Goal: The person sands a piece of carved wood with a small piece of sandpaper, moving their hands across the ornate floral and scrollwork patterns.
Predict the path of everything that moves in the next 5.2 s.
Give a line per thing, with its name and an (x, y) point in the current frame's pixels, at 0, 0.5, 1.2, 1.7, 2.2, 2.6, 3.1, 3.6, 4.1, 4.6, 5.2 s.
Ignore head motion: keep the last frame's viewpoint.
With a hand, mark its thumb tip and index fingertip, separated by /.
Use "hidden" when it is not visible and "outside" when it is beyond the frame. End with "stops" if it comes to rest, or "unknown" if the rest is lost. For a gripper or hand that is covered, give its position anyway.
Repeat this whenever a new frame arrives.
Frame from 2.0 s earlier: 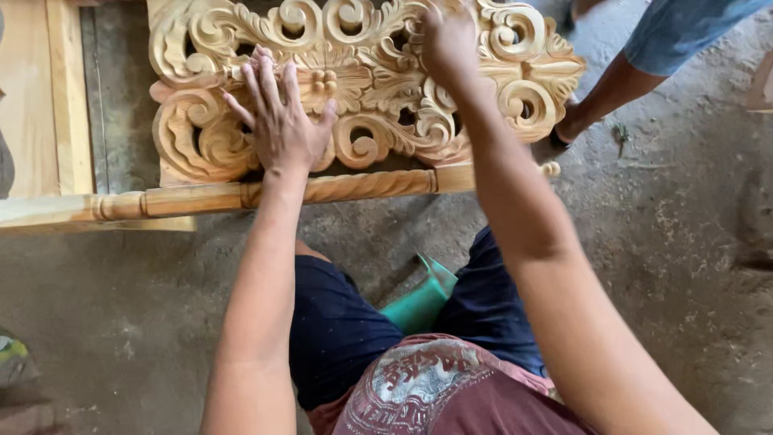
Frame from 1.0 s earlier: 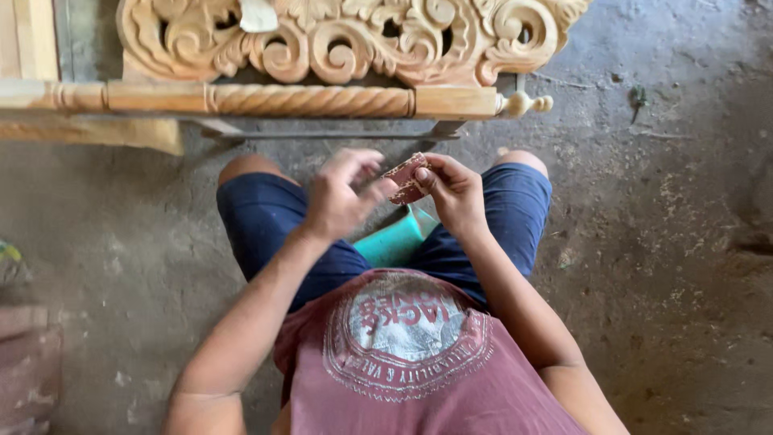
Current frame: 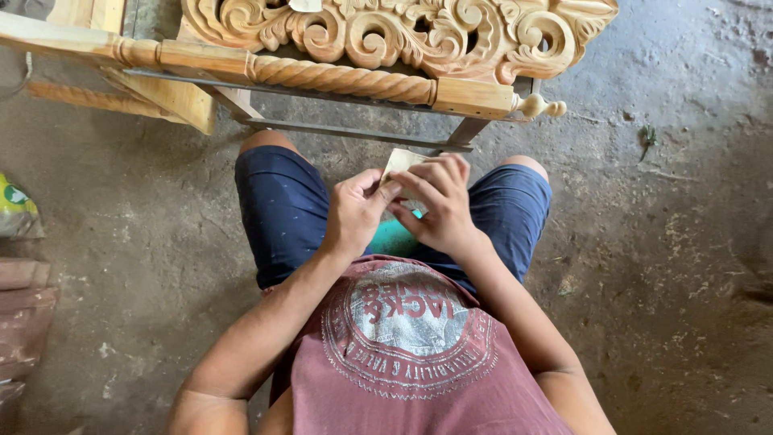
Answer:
folded red sandpaper with tan backing: (405, 169) (378, 148) (358, 50) (352, 57) (346, 65) (422, 54) (438, 22) (438, 25) (439, 49) (461, 107) (435, 120)
left hand: (399, 182)/(402, 180) (370, 156)/(375, 159) (316, 18)/outside (308, 17)/outside (297, 1)/outside (297, 29)/(277, 8) outside outside (407, 107)/(402, 102) (436, 121)/(437, 94) (417, 120)/(428, 125)
right hand: (397, 200)/(396, 173) (371, 178)/(368, 130) (354, 57)/(363, 51) (361, 26)/(385, 52) (346, 65)/(357, 76) (420, 74)/(423, 67) (430, 46)/(439, 21) (431, 49)/(441, 26) (432, 61)/(440, 57) (483, 97)/(471, 98) (433, 146)/(434, 128)

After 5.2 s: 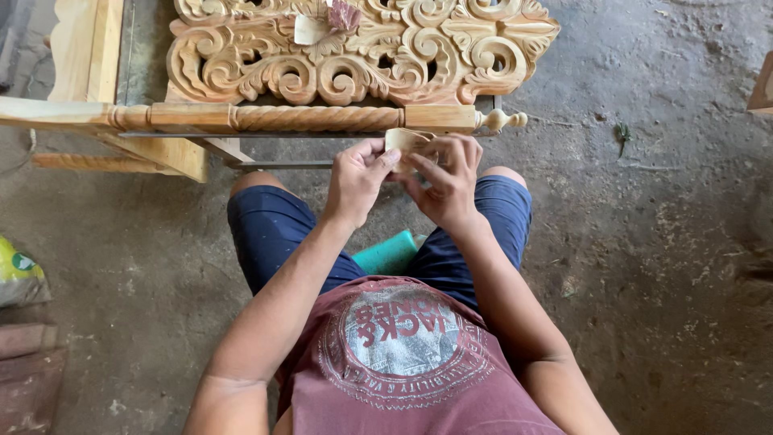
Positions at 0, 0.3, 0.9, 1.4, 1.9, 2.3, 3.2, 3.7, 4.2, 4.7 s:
folded red sandpaper with tan backing: (407, 149) (402, 156) (432, 38) (428, 41) (432, 30) (434, 41) (420, 57) (422, 20) (419, 51) hidden
left hand: (390, 150)/(402, 153) (385, 151)/(393, 149) (350, 43)/(305, 4) (338, 49)/(313, 10) (341, 52)/(317, 12) (340, 52)/(318, 14) (335, 56)/(315, 24) (335, 58)/(319, 23) (328, 47)/(313, 17) (334, 53)/(318, 23)
right hand: (408, 172)/(406, 156) (396, 184)/(386, 140) (439, 38)/(445, 61) (410, 52)/(436, 30) (408, 42)/(446, 12) (413, 49)/(444, 26) (399, 58)/(430, 29) (400, 28)/(436, 7) (397, 50)/(429, 25) (466, 62)/(464, 36)

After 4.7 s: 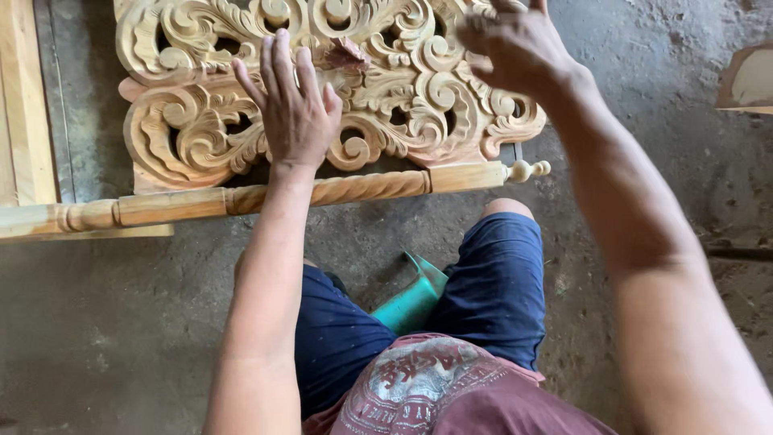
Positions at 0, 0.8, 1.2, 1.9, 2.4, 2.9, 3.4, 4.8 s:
folded red sandpaper with tan backing: hidden hidden hidden (461, 199) (414, 224) hidden hidden hidden
left hand: (317, 80)/(297, 50) (316, 80)/(296, 47) (316, 77)/(294, 44) (364, 161)/(353, 164) (409, 238)/(403, 217) (328, 84)/(261, 33) (327, 83)/(264, 40) (316, 77)/(261, 39)
right hand: (466, 75)/(460, 42) (434, 47)/(451, 68) (449, 58)/(463, 90) (447, 224)/(454, 195) (413, 242)/(414, 214) (421, 140)/(401, 122) (439, 107)/(411, 111) (425, 107)/(420, 103)

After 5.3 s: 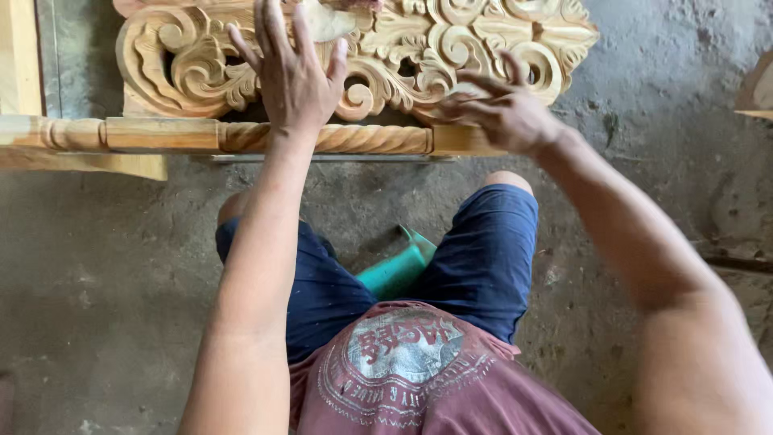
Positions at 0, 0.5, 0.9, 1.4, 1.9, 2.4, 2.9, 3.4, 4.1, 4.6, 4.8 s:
folded red sandpaper with tan backing: hidden hidden hidden hidden hidden (412, 184) (410, 147) (429, 92) (427, 90) (418, 108) (360, 124)
left hand: (340, 37)/outside (338, 39)/outside (337, 41)/outside (340, 41)/(294, 8) (332, 37)/(291, 1) (417, 200)/(410, 201) (419, 170)/(436, 141) (429, 109)/(412, 117) (422, 105)/(430, 87) (430, 108)/(433, 104) (326, 97)/(315, 97)
right hand: (470, 110)/(439, 104) (467, 87)/(442, 85) (440, 109)/(428, 97) (437, 92)/(412, 91) (428, 106)/(423, 101) (438, 183)/(431, 178) (427, 147)/(418, 160) (452, 67)/(467, 37) (461, 71)/(474, 34) (466, 69)/(482, 36) (461, 63)/(477, 30)

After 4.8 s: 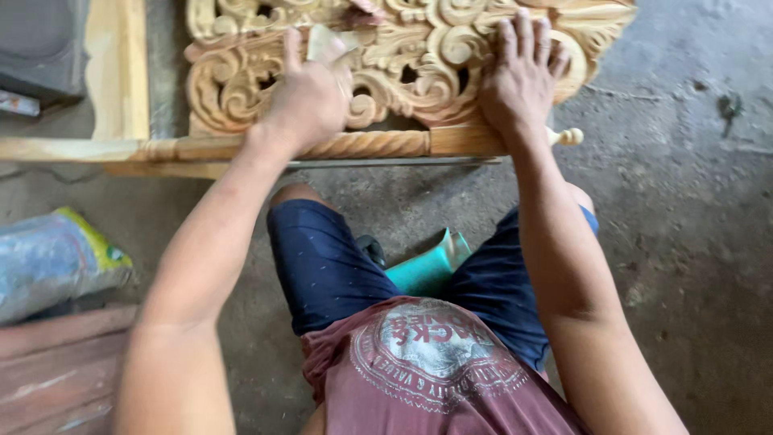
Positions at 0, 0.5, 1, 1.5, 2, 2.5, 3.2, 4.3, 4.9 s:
folded red sandpaper with tan backing: (372, 129) (223, 177) (247, 159) (317, 94) (299, 130) (311, 110) (300, 109) (327, 182) (354, 211)
left hand: (348, 106)/(343, 106) (234, 176)/(241, 162) (263, 166)/(256, 146) (309, 98)/(313, 94) (302, 122)/(303, 106) (315, 108)/(312, 93) (298, 117)/(312, 101) (331, 209)/(300, 173) (345, 218)/(355, 216)
right hand: (488, 58)/(506, 20) (443, 57)/outside outside (375, 90)/(384, 45) (379, 88)/(381, 41) (382, 85)/(384, 37) (382, 87)/(386, 41) (335, 189)/(338, 162) (363, 197)/(351, 188)

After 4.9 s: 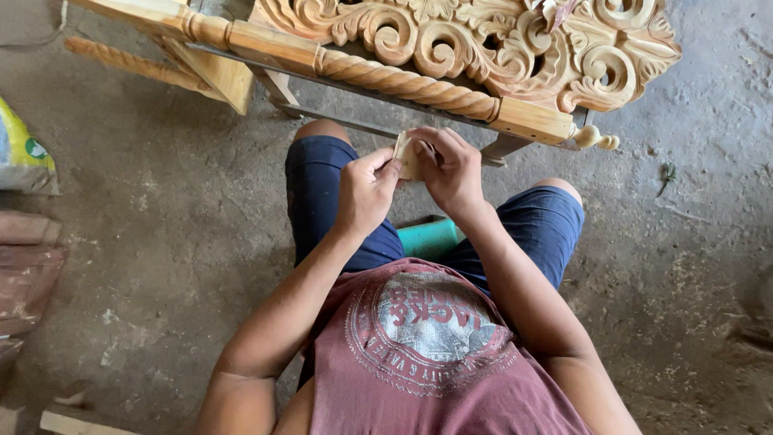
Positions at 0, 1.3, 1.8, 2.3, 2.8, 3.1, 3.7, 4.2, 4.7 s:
folded red sandpaper with tan backing: (408, 156) (411, 58) hidden hidden hidden hidden hidden hidden hidden
right hand: (422, 145)/(417, 132) (409, 35)/(410, 33) (378, 40)/(386, 33) (378, 37)/(387, 26) (394, 46)/(395, 37) (423, 26)/(427, 24) (407, 17)/(421, 14) outside/(427, 0) outside

